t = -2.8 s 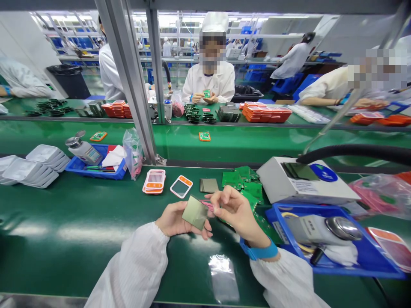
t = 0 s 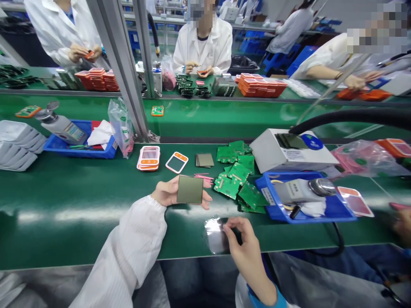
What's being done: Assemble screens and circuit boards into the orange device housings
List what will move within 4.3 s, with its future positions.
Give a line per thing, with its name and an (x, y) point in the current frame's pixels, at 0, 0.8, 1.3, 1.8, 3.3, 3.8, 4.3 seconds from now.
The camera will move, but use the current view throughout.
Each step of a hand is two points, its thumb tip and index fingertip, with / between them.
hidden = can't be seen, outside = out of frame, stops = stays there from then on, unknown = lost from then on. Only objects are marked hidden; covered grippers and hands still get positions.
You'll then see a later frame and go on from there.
gray LCD screen with white back: (190, 190) (190, 190) (187, 188) (189, 189) (196, 191) (198, 184) (209, 164)
left hand: (177, 175)/(204, 184) (172, 175)/(203, 180) (173, 186)/(207, 183) (175, 187)/(207, 185) (185, 178)/(208, 193) (190, 175)/(208, 192) (184, 173)/(189, 184)
right hand: (226, 225)/(229, 225) (226, 226)/(226, 227) (225, 227)/(226, 227) (226, 227)/(230, 221) (215, 193)/(187, 174) (216, 179)/(189, 169) (221, 154)/(205, 153)

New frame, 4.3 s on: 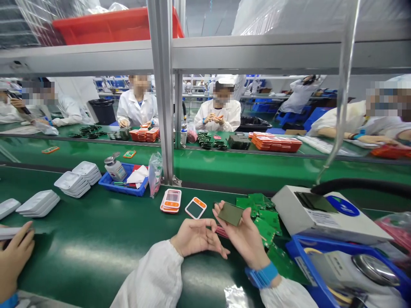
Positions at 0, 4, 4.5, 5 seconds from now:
gray LCD screen with white back: (231, 214) hidden hidden outside

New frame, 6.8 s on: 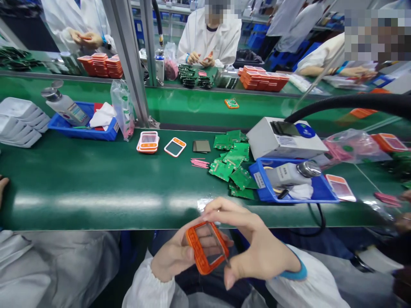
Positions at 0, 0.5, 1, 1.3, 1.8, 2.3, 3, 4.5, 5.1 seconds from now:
gray LCD screen with white back: (220, 241) (209, 247) (210, 245) (210, 244) (209, 245) (209, 243) (208, 241) (197, 211) (186, 234)
orange device housing: (207, 246) (205, 245) (206, 244) (205, 243) (204, 243) (202, 242) (202, 239) (195, 209) (186, 230)
left hand: (192, 256)/(215, 220) (194, 250)/(214, 227) (192, 242)/(212, 226) (193, 241)/(213, 230) (190, 243)/(211, 232) (188, 239)/(210, 235) (190, 235)/(208, 228) (173, 196)/(201, 193) (190, 234)/(193, 202)
right hand: (225, 302)/(203, 222) (207, 295)/(191, 227) (202, 286)/(195, 228) (200, 282)/(193, 228) (201, 278)/(193, 228) (200, 275)/(195, 228) (197, 266)/(193, 228) (202, 222)/(195, 213) (204, 154)/(200, 162)

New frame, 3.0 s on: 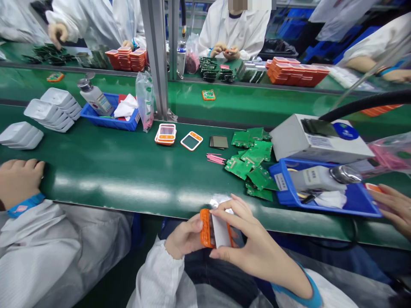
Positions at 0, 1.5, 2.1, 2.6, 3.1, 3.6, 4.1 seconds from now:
gray LCD screen with white back: (221, 231) (212, 202) (199, 222) (209, 238) stops
orange device housing: (215, 228) (210, 200) (199, 218) (209, 234) stops
pink connector strip: hidden hidden hidden (219, 158) (215, 220) (208, 222) (213, 221)
left hand: (203, 223)/(221, 220) (189, 184)/(216, 185) (203, 221)/(207, 194) (218, 233)/(215, 218) (216, 237)/(214, 213) (211, 218)/(216, 213) (214, 220)/(217, 213)
right hand: (209, 252)/(207, 216) (216, 213)/(209, 203) (221, 148)/(216, 156) (222, 157)/(218, 162) (228, 222)/(221, 230) (227, 224)/(219, 232) (230, 225)/(221, 231)

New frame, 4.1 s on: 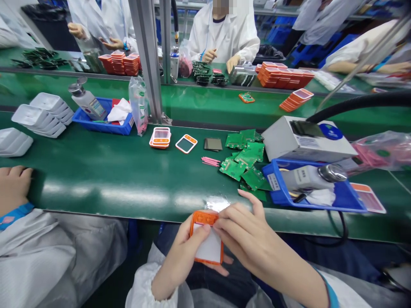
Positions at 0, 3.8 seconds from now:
gray LCD screen with white back: (207, 243) outside
orange device housing: (207, 238) outside
pink connector strip: (209, 225) (247, 243)
right hand: (225, 228)/(217, 235) (258, 242)/(255, 239)

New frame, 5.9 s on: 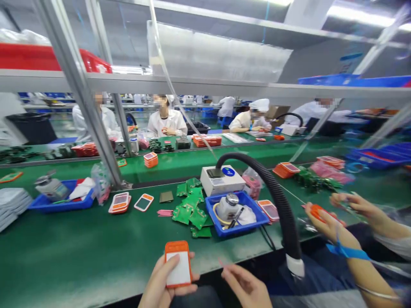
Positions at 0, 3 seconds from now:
gray LCD screen with white back: (178, 268) (137, 243)
orange device housing: (178, 264) (138, 240)
pink connector strip: (222, 264) (169, 233)
stack of orange and white housings: (119, 203) (144, 200)
left hand: (181, 251)/(182, 250) (110, 204)/(109, 204)
right hand: (222, 271)/(219, 271) (138, 197)/(139, 199)

